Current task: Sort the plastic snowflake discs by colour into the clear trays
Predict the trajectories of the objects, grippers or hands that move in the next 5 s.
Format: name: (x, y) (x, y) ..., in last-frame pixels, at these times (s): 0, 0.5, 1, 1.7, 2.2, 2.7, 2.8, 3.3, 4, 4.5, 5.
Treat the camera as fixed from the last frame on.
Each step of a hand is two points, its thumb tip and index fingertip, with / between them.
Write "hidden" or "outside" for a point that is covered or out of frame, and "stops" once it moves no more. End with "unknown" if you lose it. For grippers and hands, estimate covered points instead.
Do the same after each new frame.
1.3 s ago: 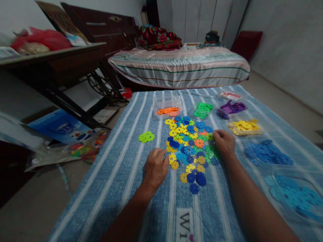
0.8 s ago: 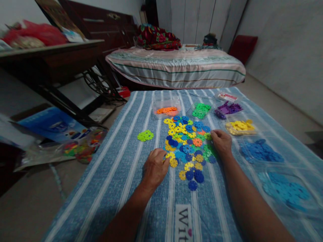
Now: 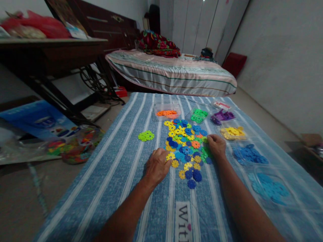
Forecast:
yellow snowflake disc: (171, 157) (171, 157) (171, 157) (170, 155) (171, 156) (175, 156) (174, 156) (230, 123) hidden hidden hidden
left hand: (169, 160)/(170, 155) (169, 159)/(170, 155) (169, 158)/(169, 155) (169, 158)/(168, 155) (169, 158)/(170, 155) (172, 156)/(172, 154) (172, 156)/(173, 155) (172, 155)/(171, 154) (167, 155)/(167, 158) (170, 158)/(169, 161) (173, 161)/(172, 160)
right hand: (208, 137)/(206, 138) (193, 144)/(194, 145) (188, 150)/(187, 151) (220, 139)/(218, 141) (208, 143)/(207, 145) (177, 155)/(176, 154) (177, 155)/(176, 156) (220, 130)/(218, 132) (208, 140)/(207, 141) (205, 142)/(205, 144) (201, 145)/(200, 148)

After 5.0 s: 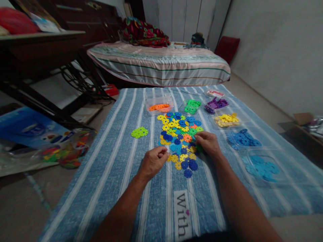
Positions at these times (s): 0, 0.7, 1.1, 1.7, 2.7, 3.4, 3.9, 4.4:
left hand: (168, 154)/(167, 154) (174, 158)/(173, 156) (174, 156)/(172, 156) stops
right hand: (194, 136)/(194, 139) (193, 141)/(195, 144) (191, 161)/(195, 160) (193, 169)/(194, 166) (194, 167)/(197, 164) (193, 178)/(192, 170) (192, 162)/(195, 159) (204, 136)/(206, 141)

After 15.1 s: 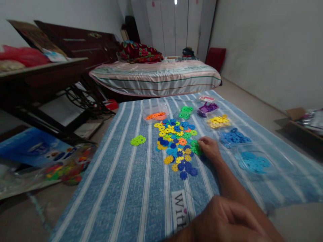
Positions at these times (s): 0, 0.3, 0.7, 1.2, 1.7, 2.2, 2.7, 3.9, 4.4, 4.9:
left hand: outside (250, 237)/outside (245, 233)/(243, 237) (186, 160)/(186, 165) (159, 138)/(159, 136) (167, 145)/(166, 140) (165, 144)/(165, 140) (166, 144)/(168, 143) (163, 141)/(166, 142) (163, 140)/(166, 141)
right hand: (198, 141)/(198, 143) (199, 141)/(198, 143) (198, 141)/(197, 143) (198, 141)/(197, 144) (198, 142)/(197, 144) (198, 141)/(198, 144) (198, 141)/(198, 144) (197, 141)/(197, 144) (193, 143)/(192, 146) (191, 132)/(190, 133)

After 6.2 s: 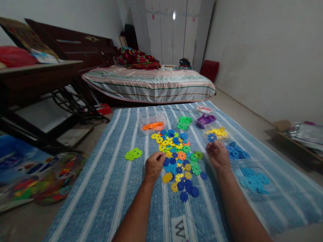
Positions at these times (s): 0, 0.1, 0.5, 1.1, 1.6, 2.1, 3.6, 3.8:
blue snowflake disc: (212, 137) (229, 137) hidden hidden hidden hidden hidden hidden
left hand: (164, 155)/(166, 156) (164, 155)/(166, 156) (164, 156)/(166, 156) (165, 156)/(166, 157) (164, 156)/(166, 158) (177, 162)/(179, 160) (167, 164)/(166, 168) (166, 180)/(165, 180)
right hand: (213, 141)/(213, 144) (218, 140)/(216, 142) (198, 148)/(199, 151) (188, 153)/(188, 153) (180, 160)/(183, 157) (181, 159)/(180, 160) (199, 148)/(196, 150) (199, 149)/(196, 150)

